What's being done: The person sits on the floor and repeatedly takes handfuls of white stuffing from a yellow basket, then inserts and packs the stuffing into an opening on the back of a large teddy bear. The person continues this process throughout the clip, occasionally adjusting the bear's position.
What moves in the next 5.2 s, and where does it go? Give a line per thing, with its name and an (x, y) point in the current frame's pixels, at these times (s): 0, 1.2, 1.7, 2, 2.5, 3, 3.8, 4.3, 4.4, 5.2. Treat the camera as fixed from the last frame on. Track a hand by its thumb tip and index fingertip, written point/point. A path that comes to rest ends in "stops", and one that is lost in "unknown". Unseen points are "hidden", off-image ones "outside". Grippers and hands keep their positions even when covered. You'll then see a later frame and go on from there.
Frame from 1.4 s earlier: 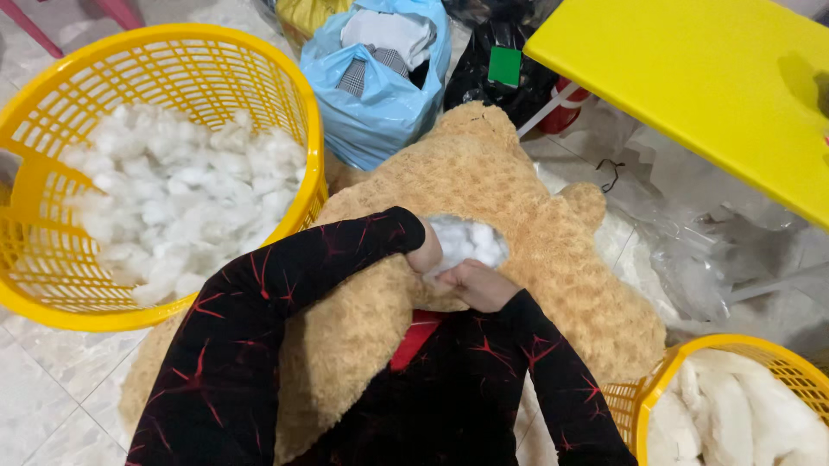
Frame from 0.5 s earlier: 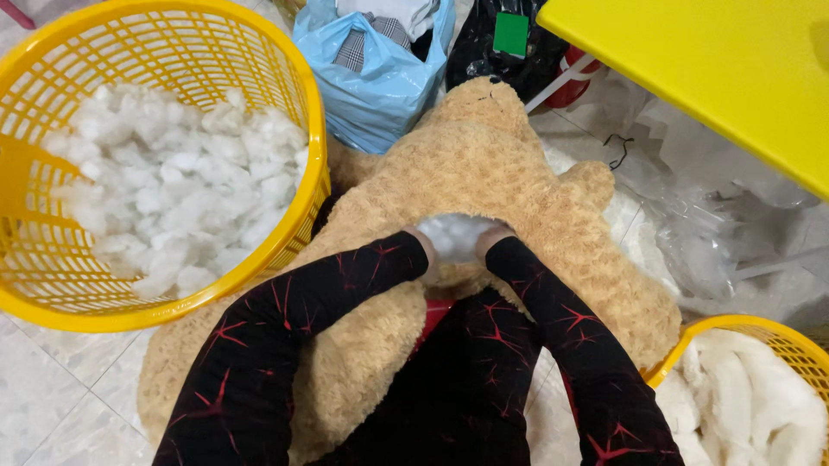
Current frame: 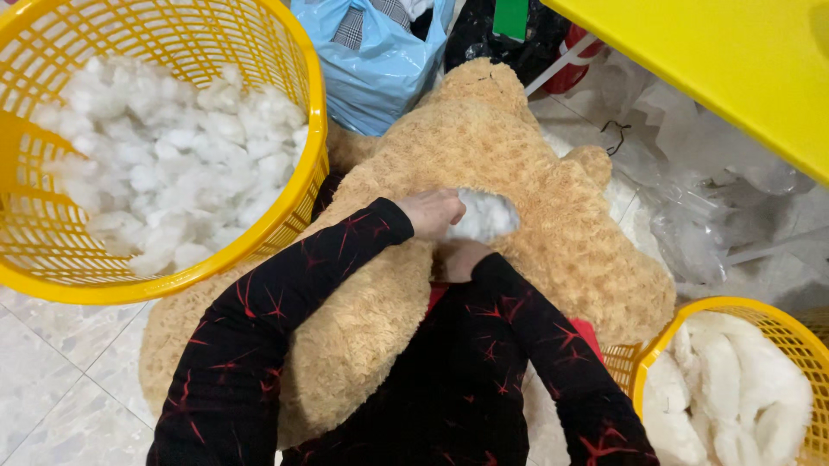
large tan teddy bear: (440, 227) (434, 220) (433, 222) (418, 226) (432, 222) stops
yellow basket of white stuffing: (153, 142) (153, 142) (153, 142) (153, 135) (166, 122) (144, 119) (131, 136) stops
handful of white stuffing: hidden hidden hidden hidden (214, 167) (159, 122) (429, 163) (516, 201) (511, 203) (522, 205)
left hand: (444, 225)/(451, 221) (443, 229)/(436, 219) (447, 240)/(438, 236) (297, 124)/(301, 108) (222, 181)/(214, 162) (149, 117)/(148, 119) (393, 141)/(389, 114) (455, 197)/(470, 176) (468, 182)/(479, 163) (431, 198)/(431, 203)
right hand: (437, 276)/(439, 268) (468, 226)/(478, 218) (482, 233)/(470, 217) (388, 166)/(385, 154) (247, 169)/(252, 165) (248, 169)/(238, 145) (457, 177)/(456, 152) (539, 205)/(541, 191) (530, 208)/(534, 193) (552, 208)/(555, 185)

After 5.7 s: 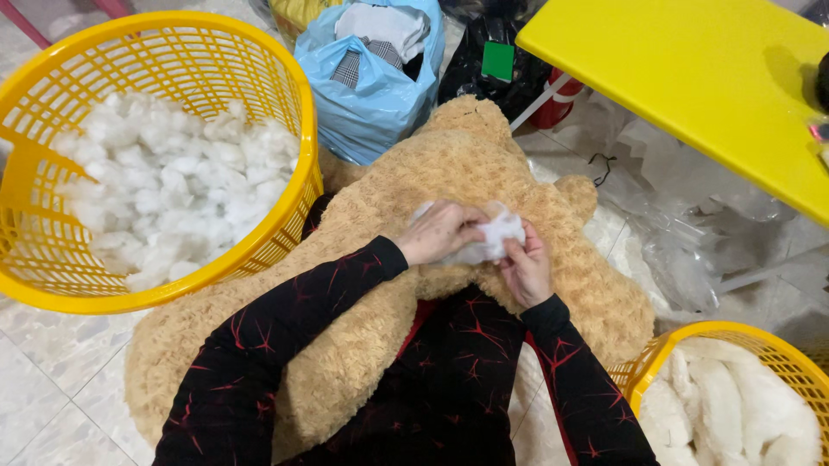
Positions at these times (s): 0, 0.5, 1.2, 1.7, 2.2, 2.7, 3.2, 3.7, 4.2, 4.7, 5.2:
handful of white stuffing: (497, 233) (510, 234) (474, 242) (457, 211) (477, 231) (476, 223) (474, 234) (485, 232) (477, 228) (467, 233) (466, 226)
left hand: (484, 233)/(485, 218) (427, 212)/(433, 212) (480, 230)/(482, 221) (422, 162)/(420, 170) (467, 217)/(466, 213) (420, 188)/(418, 189) (432, 263)/(438, 235) (478, 236)/(482, 217) (423, 206)/(432, 202) (438, 236)/(447, 214) (446, 215)/(444, 215)
right hand: (510, 238)/(508, 222) (525, 232)/(523, 219) (492, 239)/(494, 228) (512, 232)/(512, 231) (487, 234)/(488, 227) (515, 231)/(517, 231) (491, 237)/(495, 237) (491, 239)/(485, 226) (503, 231)/(505, 224) (468, 242)/(469, 240) (469, 242)/(478, 228)

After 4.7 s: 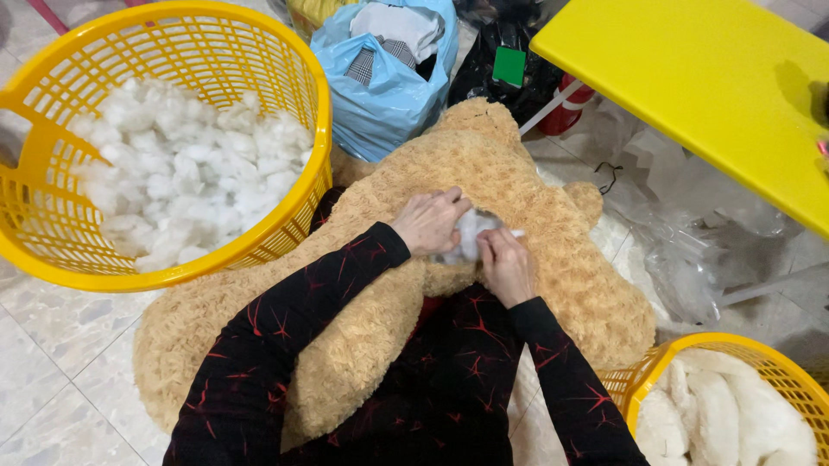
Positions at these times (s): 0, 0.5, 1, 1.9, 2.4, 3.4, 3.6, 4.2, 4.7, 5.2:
yellow basket of white stuffing: (158, 146) (158, 146) (158, 146) (158, 146) (158, 146) (155, 126) (159, 128) (168, 129) (168, 137) (168, 137)
handful of white stuffing: hidden hidden hidden hidden hidden hidden (231, 232) (205, 170) (322, 172) (494, 217)
left hand: (450, 232)/(459, 211) (459, 212)/(457, 211) (427, 215)/(427, 212) (427, 222)/(433, 208) (449, 259)/(454, 236) (247, 206)/(249, 190) (230, 240)/(220, 220) (197, 154)/(198, 153) (319, 157)/(323, 155) (489, 197)/(489, 182)
right hand: (480, 240)/(481, 238) (480, 240)/(490, 227) (520, 229)/(515, 217) (499, 234)/(500, 223) (466, 239)/(465, 218) (285, 214)/(282, 193) (277, 214)/(275, 194) (279, 212)/(275, 192) (324, 193)/(329, 138) (507, 215)/(512, 185)

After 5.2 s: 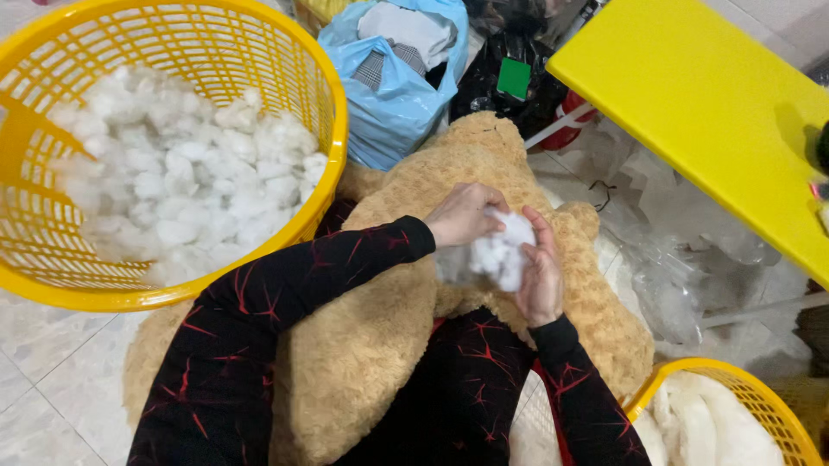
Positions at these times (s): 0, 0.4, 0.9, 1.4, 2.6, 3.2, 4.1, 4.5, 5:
handful of white stuffing: (505, 246) (504, 251) (510, 247) (505, 239) (510, 240) (487, 240) (507, 235) (509, 232) (505, 227)
left hand: (502, 226)/(502, 210) (496, 203)/(490, 205) (492, 221)/(495, 207) (496, 224)/(490, 219) (473, 223)/(483, 199) (460, 287)/(462, 253) (491, 234)/(499, 195) (467, 182)/(470, 183) (482, 216)/(484, 213)
right hand: (519, 245)/(525, 214) (513, 246)/(517, 235) (521, 241)/(530, 229) (496, 246)/(507, 232) (509, 249)/(518, 231) (514, 249)/(516, 240) (525, 237)/(532, 230) stops

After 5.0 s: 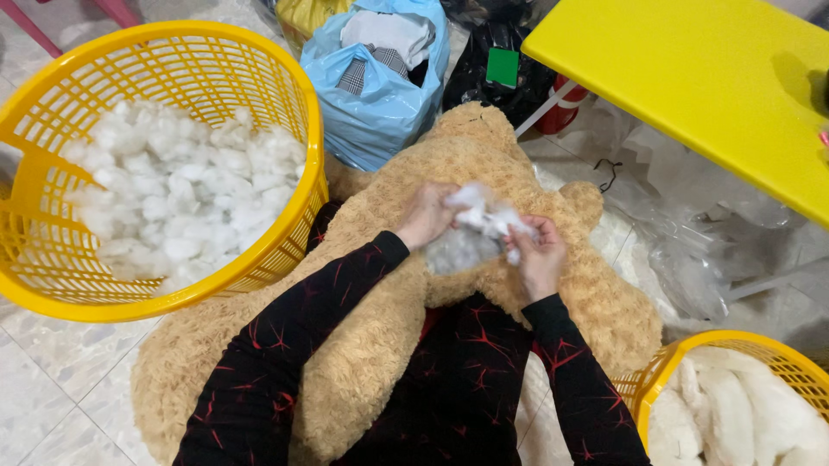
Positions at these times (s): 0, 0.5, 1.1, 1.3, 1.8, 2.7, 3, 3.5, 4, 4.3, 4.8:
large tan teddy bear: (429, 251) (429, 251) (429, 251) (429, 251) (429, 251) (424, 257) (426, 252) (411, 251) (425, 252) stops
yellow basket of white stuffing: (153, 171) (153, 171) (153, 171) (153, 171) (153, 171) (153, 171) (153, 171) (126, 161) (141, 147) (140, 142) (131, 152)
handful of white stuffing: (490, 217) (482, 224) (474, 215) (488, 225) (478, 227) (476, 239) (458, 231) hidden hidden hidden hidden
handful of white stuffing: hidden hidden hidden hidden hidden hidden hidden hidden hidden (231, 230) (224, 180)
left hand: (464, 208)/(467, 205) (477, 223)/(474, 207) (452, 187)/(444, 171) (486, 242)/(485, 207) (431, 227)/(444, 201) (454, 248)/(455, 233) (447, 259)/(452, 214) (306, 165)/(322, 154) (220, 258)/(224, 227) (216, 240)/(224, 234) (208, 173)/(211, 173)
right hand: (516, 227)/(521, 217) (498, 232)/(495, 219) (515, 231)/(516, 223) (495, 231)/(493, 220) (522, 235)/(519, 222) (459, 269)/(460, 250) (453, 251)/(447, 222) (426, 232)/(423, 216) (244, 248)/(250, 235) (248, 247)/(252, 235) (245, 248)/(245, 229)

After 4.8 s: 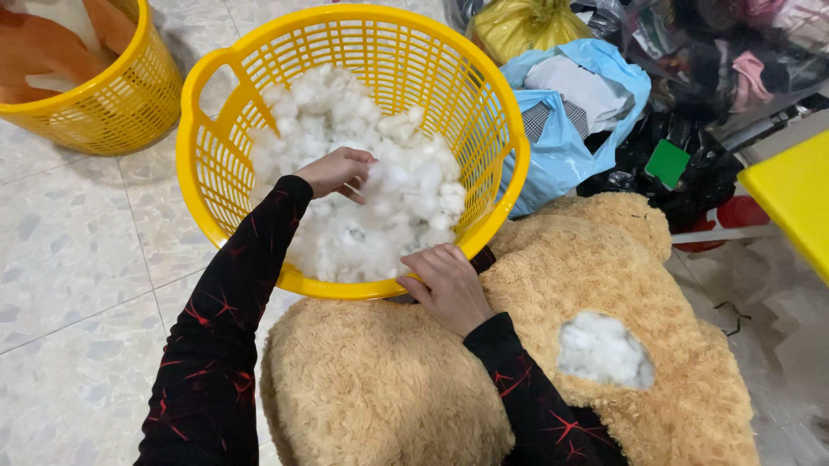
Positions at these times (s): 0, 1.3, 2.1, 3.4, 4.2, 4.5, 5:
yellow basket of white stuffing: (352, 150) (344, 165) stops
handful of white stuffing: (383, 181) (472, 178) (666, 337) (631, 354) (637, 361) (628, 362) (639, 345)
left hand: (373, 169)/(374, 169) (411, 162)/(418, 161) (632, 317)/(626, 303) (623, 370)/(643, 331) (616, 382)/(647, 313) (611, 358)/(624, 357) (633, 355)/(628, 324)
right hand: (402, 281)/(407, 260) (475, 183)/(465, 175) (684, 347)/(684, 348) (627, 369)/(643, 355) (652, 369)/(666, 362) (648, 364)/(651, 360) (630, 374)/(658, 358)

